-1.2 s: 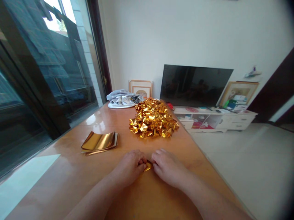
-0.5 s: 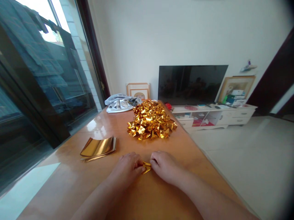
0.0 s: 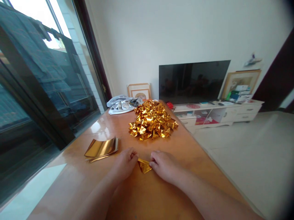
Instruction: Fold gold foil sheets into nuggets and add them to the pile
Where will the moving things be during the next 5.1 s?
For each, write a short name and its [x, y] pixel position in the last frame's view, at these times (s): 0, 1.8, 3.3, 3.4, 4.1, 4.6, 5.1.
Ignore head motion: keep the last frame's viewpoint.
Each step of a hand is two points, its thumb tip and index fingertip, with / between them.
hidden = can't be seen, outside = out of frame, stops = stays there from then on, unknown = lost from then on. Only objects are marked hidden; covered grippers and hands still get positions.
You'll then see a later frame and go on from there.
folded gold foil piece: [145, 166] [159, 138] [149, 148] [149, 148] [148, 150] [147, 151] [145, 150]
left hand: [138, 156]/[137, 160] [124, 138]/[122, 141] [149, 142]/[153, 145] [147, 142]/[152, 144] [151, 145]/[150, 147] [145, 143]/[148, 150] [139, 139]/[147, 145]
right hand: [152, 164]/[154, 164] [164, 137]/[163, 141] [154, 149]/[151, 151] [155, 149]/[149, 146] [153, 151]/[157, 157] stops

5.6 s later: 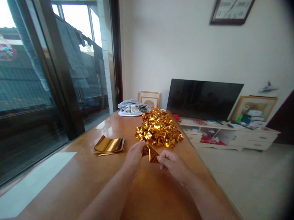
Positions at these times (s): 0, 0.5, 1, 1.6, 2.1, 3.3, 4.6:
folded gold foil piece: [151, 153] [152, 154] [147, 149] [158, 159] stops
left hand: [146, 141]/[150, 148] [151, 145]/[151, 153] [146, 141]/[143, 150] [159, 150]/[156, 158] [159, 151]/[157, 156] [158, 151]/[156, 150] [160, 154]/[158, 156]
right hand: [159, 157]/[161, 164] [158, 156]/[159, 162] [163, 155]/[163, 161] [159, 155]/[162, 161] [159, 154]/[162, 159] [161, 152]/[163, 157] [161, 154]/[162, 160]

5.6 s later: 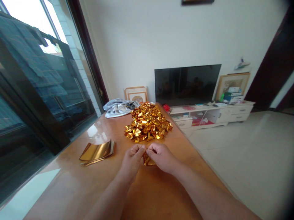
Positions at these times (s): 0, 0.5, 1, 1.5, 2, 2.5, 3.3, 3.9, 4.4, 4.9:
folded gold foil piece: [147, 158] [145, 155] [141, 153] [143, 153] [145, 155] [146, 160] [144, 157] [146, 154] [148, 157] [150, 162]
left hand: [146, 147]/[146, 153] [141, 144]/[141, 152] [137, 143]/[138, 151] [133, 141]/[136, 141] [146, 152]/[144, 159] unknown
right hand: [148, 151]/[151, 156] [147, 151]/[151, 158] [149, 151]/[152, 158] [151, 152]/[154, 158] [151, 150]/[153, 155] [151, 152]/[153, 156] [153, 146]/[154, 148] [151, 148]/[149, 151] [151, 148]/[152, 152] [152, 149]/[155, 152]

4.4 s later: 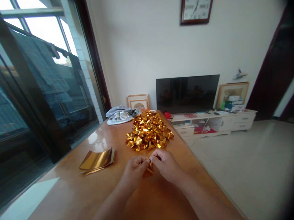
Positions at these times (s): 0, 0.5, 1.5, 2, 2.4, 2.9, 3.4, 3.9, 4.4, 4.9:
folded gold foil piece: [149, 167] [151, 173] [148, 164] [148, 162] [149, 164] [149, 168] [150, 168] [152, 161] [151, 165] [150, 162]
right hand: [153, 158]/[154, 162] [154, 159]/[156, 162] [152, 157]/[152, 160] [153, 158]/[154, 163] [153, 158]/[155, 162] [153, 158]/[153, 160] [152, 158]/[153, 160] [156, 150]/[159, 156] [152, 156]/[154, 159] [153, 155]/[154, 158]

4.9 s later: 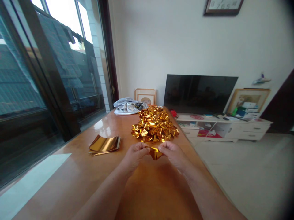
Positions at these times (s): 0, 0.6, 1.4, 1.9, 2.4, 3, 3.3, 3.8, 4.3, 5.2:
folded gold foil piece: [155, 152] [158, 152] [155, 153] [154, 153] [153, 153] [153, 153] [152, 153] [153, 152] [154, 155] [149, 152]
left hand: [152, 150]/[151, 153] [151, 148]/[149, 148] [152, 147]/[150, 150] [152, 147]/[149, 151] [150, 147]/[147, 149] [151, 147]/[148, 150] [150, 148]/[148, 149] [147, 145]/[147, 148] [151, 146]/[150, 151] [144, 143]/[145, 147]
right hand: [158, 147]/[159, 150] [158, 147]/[159, 151] [155, 149]/[157, 153] [154, 150]/[155, 154] [154, 150]/[153, 155] [155, 152]/[155, 156] [154, 152]/[154, 156] [155, 149]/[156, 153] [154, 149]/[155, 154] [154, 152]/[156, 157]

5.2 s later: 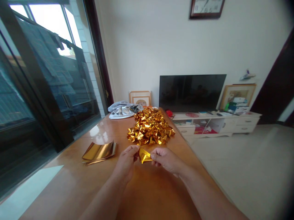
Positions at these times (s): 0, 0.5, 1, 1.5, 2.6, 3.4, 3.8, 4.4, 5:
folded gold foil piece: [145, 156] [146, 153] [145, 152] [146, 152] [145, 149] [147, 149] [148, 147] stops
left hand: [139, 147]/[140, 152] [140, 146]/[140, 150] [138, 147]/[138, 150] [138, 147]/[138, 149] [138, 145]/[137, 147] [139, 148]/[138, 146] [141, 147]/[139, 148] [146, 150]/[143, 149] [145, 151]/[143, 151]
right hand: [150, 155]/[152, 161] [153, 152]/[155, 159] [154, 149]/[155, 156] [146, 156]/[148, 164] [155, 152]/[154, 151] [156, 149]/[154, 148] stops

